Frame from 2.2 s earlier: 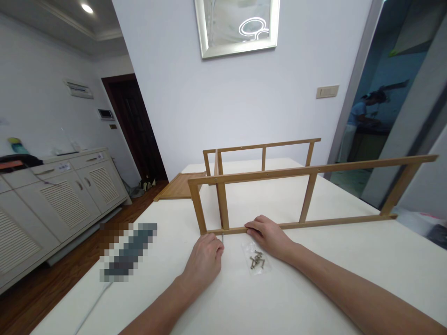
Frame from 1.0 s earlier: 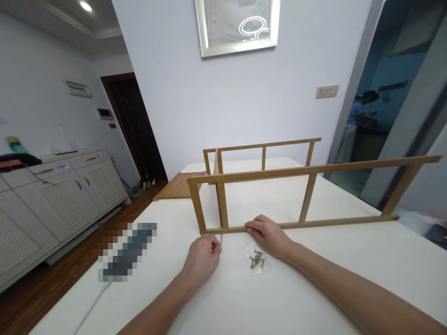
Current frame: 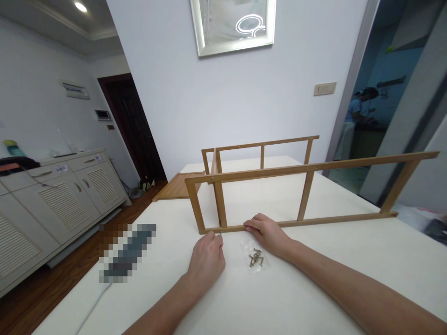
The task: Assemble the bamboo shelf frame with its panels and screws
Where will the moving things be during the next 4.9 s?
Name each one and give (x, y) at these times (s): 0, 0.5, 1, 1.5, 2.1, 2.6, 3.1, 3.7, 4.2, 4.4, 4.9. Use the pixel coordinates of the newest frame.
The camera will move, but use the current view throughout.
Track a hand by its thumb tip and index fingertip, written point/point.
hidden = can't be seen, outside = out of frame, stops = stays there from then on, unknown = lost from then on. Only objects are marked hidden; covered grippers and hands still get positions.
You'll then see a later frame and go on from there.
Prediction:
small metal hex key: (221, 236) (222, 236) (222, 240) (222, 239) (222, 236) (221, 236) (221, 236) (217, 216) (211, 192) (212, 188) (212, 183)
left hand: (214, 246)/(220, 250) (218, 245)/(225, 251) (218, 245)/(223, 250) (217, 243)/(220, 252) (215, 249)/(222, 252) (219, 249)/(223, 255) (221, 245)/(224, 251) (229, 255)/(232, 263) (205, 200)/(206, 200) (208, 187)/(206, 191) (209, 184)/(208, 188)

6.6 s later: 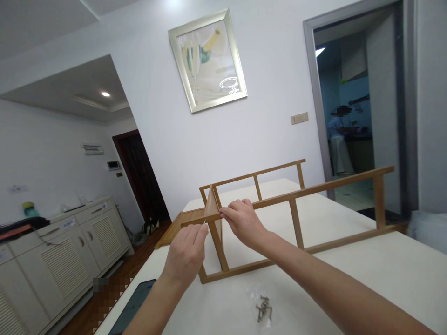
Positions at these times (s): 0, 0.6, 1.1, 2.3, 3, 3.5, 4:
clear bag of screws: (263, 309) (263, 309) (267, 302) (271, 315) hidden hidden hidden
left hand: (203, 234)/(210, 230) (231, 278)/(236, 281) (264, 312)/(270, 314) (269, 324)/(270, 306) (232, 269)/(241, 258) unknown
right hand: (224, 213)/(221, 215) (228, 215)/(221, 213) (271, 275)/(261, 274) (291, 306)/(287, 311) (296, 254)/(277, 249) unknown

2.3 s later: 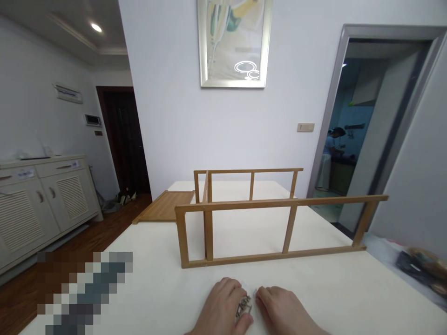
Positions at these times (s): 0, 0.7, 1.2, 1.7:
bamboo shelf frame: (269, 204) (264, 205) (263, 199) (262, 194)
left hand: (244, 316)/(249, 300) (213, 257)/(224, 249) unknown
right hand: (267, 302)/(262, 305) (278, 255)/(260, 246) unknown

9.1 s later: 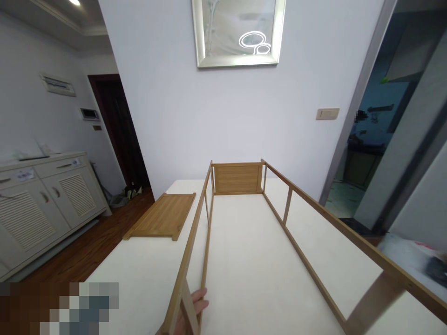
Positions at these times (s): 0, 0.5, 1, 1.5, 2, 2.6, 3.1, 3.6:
bamboo shelf panel: (164, 215) (164, 215) (164, 215) (166, 218) (170, 223) (150, 208) (130, 149) (223, 153)

